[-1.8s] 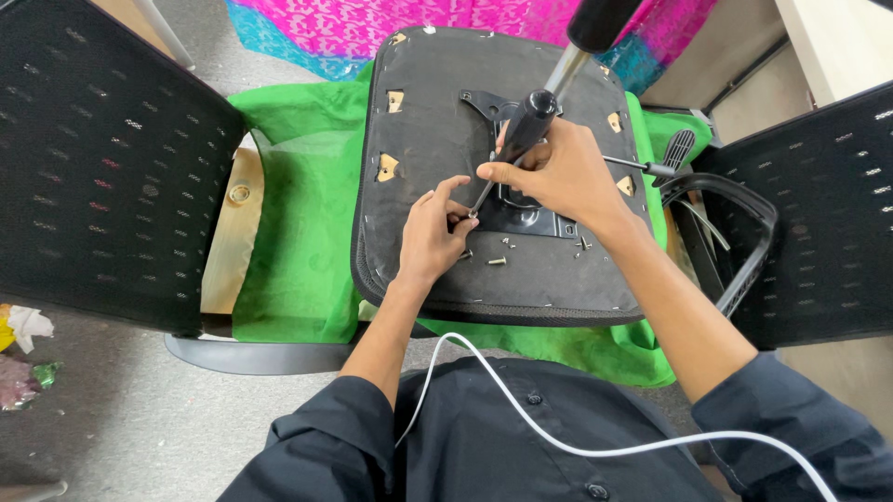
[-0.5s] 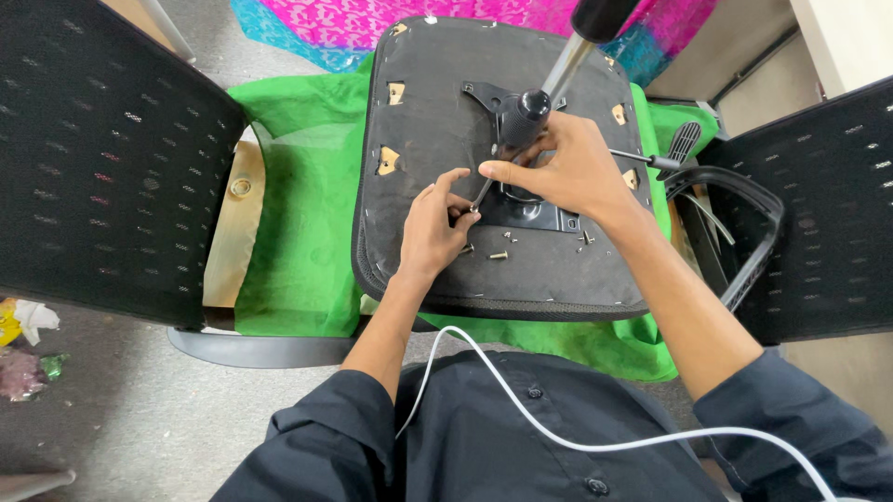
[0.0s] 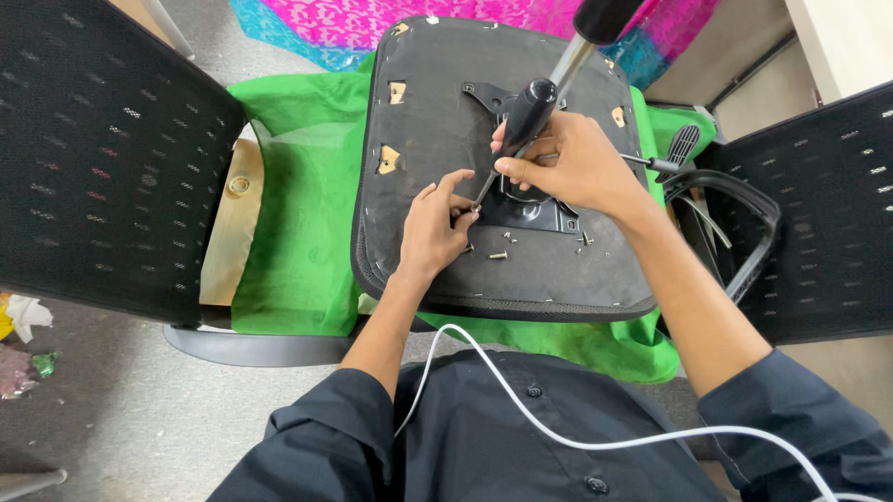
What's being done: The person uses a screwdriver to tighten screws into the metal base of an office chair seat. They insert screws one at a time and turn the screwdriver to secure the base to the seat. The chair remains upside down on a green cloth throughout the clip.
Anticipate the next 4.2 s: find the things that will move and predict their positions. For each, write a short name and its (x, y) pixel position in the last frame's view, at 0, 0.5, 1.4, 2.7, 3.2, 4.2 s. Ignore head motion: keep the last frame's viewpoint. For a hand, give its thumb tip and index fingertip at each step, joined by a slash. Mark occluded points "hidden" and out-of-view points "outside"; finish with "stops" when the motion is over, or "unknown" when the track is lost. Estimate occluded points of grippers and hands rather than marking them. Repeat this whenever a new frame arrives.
right hand: (501, 166)/(499, 142) (500, 168)/(495, 132) (494, 172)/(511, 155) (493, 174)/(514, 158) (494, 174)/(488, 149) (493, 167)/(500, 139)

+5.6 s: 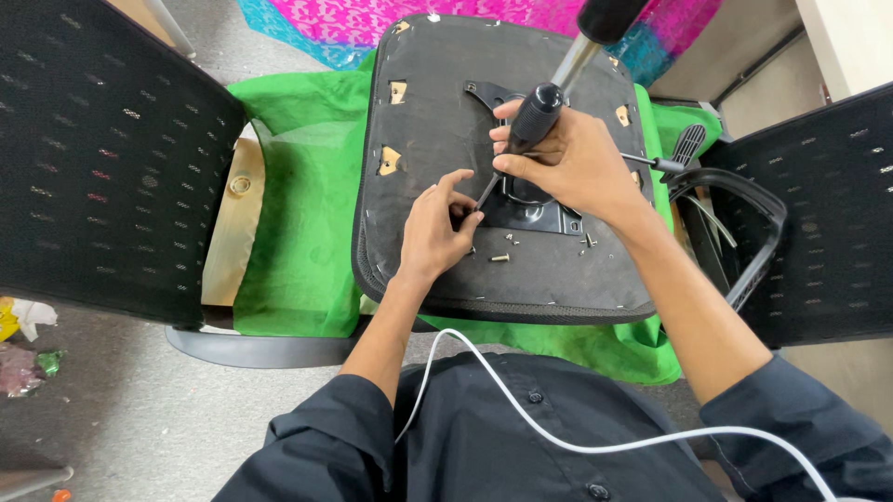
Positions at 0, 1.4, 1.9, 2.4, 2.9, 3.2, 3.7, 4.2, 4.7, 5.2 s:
left hand: (479, 218)/(470, 173) (479, 216)/(471, 176) (479, 215)/(473, 175) (477, 215)/(471, 176) (477, 215)/(471, 175) (479, 215)/(471, 175) (477, 216)/(471, 175) (477, 217)/(471, 174) (478, 216)/(474, 175) (491, 197)/(483, 180)
right hand: (501, 165)/(501, 118) (495, 166)/(505, 133) (502, 162)/(508, 128) (504, 167)/(501, 119) (500, 171)/(496, 121) (498, 171)/(511, 140) (501, 169)/(508, 136) (501, 170)/(509, 136) (497, 176)/(506, 145) (488, 170)/(511, 147)

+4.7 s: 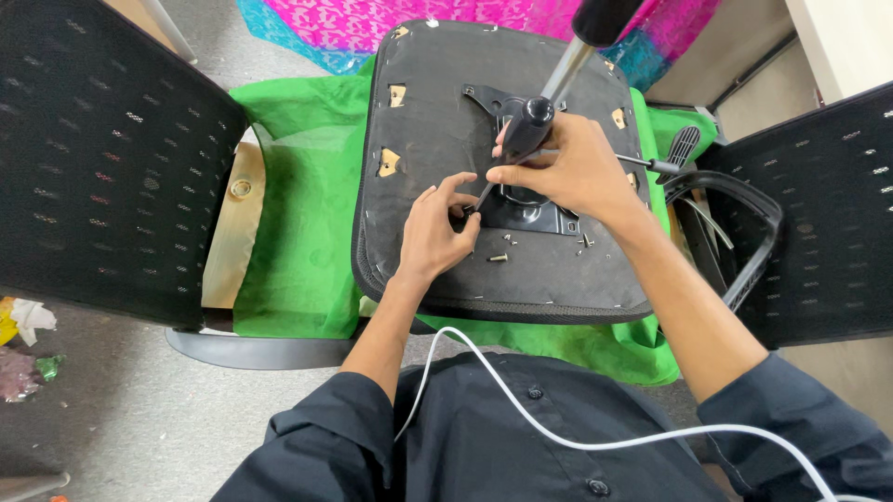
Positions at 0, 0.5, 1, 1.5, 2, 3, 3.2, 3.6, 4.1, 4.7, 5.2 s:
left hand: (477, 217)/(472, 176) (489, 198)/(481, 181) (480, 196)/(482, 180) (486, 189)/(484, 176) stops
right hand: (494, 176)/(503, 146) (486, 171)/(508, 148) (491, 170)/(508, 125) (489, 168)/(493, 121) (484, 176)/(498, 139) (493, 174)/(506, 136) (491, 174)/(503, 123) (489, 174)/(504, 143) (487, 176)/(499, 145) (487, 180)/(496, 137) (487, 174)/(497, 133)

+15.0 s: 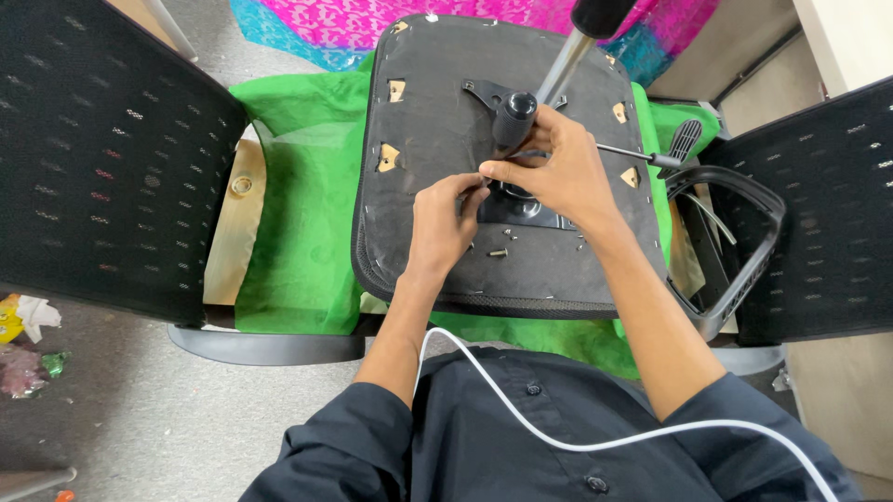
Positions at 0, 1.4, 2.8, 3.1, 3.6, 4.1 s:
left hand: (483, 189)/(480, 175) (482, 189)/(479, 175) (480, 190)/(485, 180) (436, 195)/(453, 175) (422, 207)/(436, 191) (422, 207)/(436, 194)
right hand: (490, 170)/(502, 131) (489, 174)/(498, 139) (513, 162)/(501, 134) (494, 164)/(492, 144) (503, 139)/(533, 147) (517, 166)/(493, 144)

